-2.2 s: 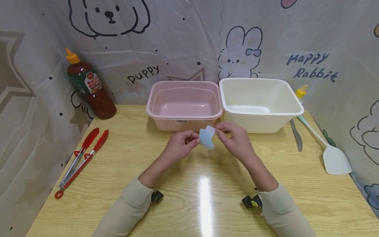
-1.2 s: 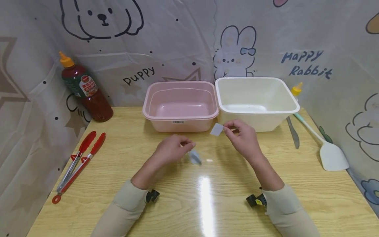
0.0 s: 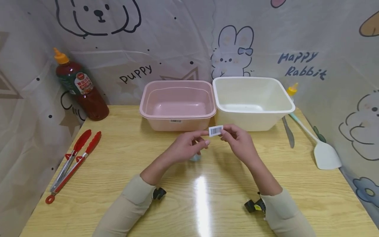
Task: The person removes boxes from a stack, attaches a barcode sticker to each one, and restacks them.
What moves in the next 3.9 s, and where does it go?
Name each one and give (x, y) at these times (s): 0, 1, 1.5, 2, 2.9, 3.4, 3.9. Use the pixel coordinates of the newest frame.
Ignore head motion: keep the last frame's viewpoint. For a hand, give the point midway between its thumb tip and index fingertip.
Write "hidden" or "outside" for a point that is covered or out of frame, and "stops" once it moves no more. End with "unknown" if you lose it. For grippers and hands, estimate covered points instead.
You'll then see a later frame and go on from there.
white barcode sticker: (216, 131) (241, 122) (242, 121) (242, 119) (240, 119) (236, 117) (241, 117)
left hand: (210, 137) (232, 128) (234, 127) (234, 124) (233, 124) (231, 123) (235, 123)
right hand: (219, 130) (244, 123) (246, 123) (245, 121) (243, 121) (239, 119) (242, 119)

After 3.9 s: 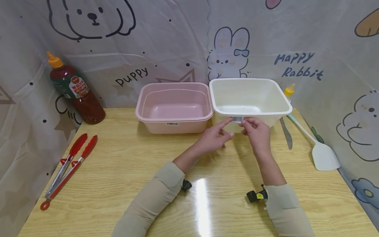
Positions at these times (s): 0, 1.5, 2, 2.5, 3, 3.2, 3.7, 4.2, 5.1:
left hand: (232, 125) (233, 123) (232, 123) (232, 122) (232, 123) (230, 122) (231, 122) (221, 125) (193, 106)
right hand: (240, 120) (238, 119) (239, 120) (237, 119) (238, 119) (241, 118) (239, 118) (229, 124) (254, 102)

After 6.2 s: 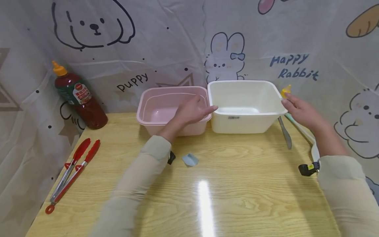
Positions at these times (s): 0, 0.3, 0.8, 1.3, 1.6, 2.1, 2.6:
white plastic tub: (245, 107) (245, 107) (244, 107) (250, 100) (249, 90) (232, 82) hidden
white barcode sticker: (233, 118) (233, 117) (234, 118) (237, 111) (232, 104) (214, 93) hidden
left hand: (208, 103) (216, 105) (217, 103) (218, 93) (211, 83) (191, 69) unknown
right hand: (280, 97) (275, 97) (271, 94) (285, 90) (288, 78) (273, 71) unknown

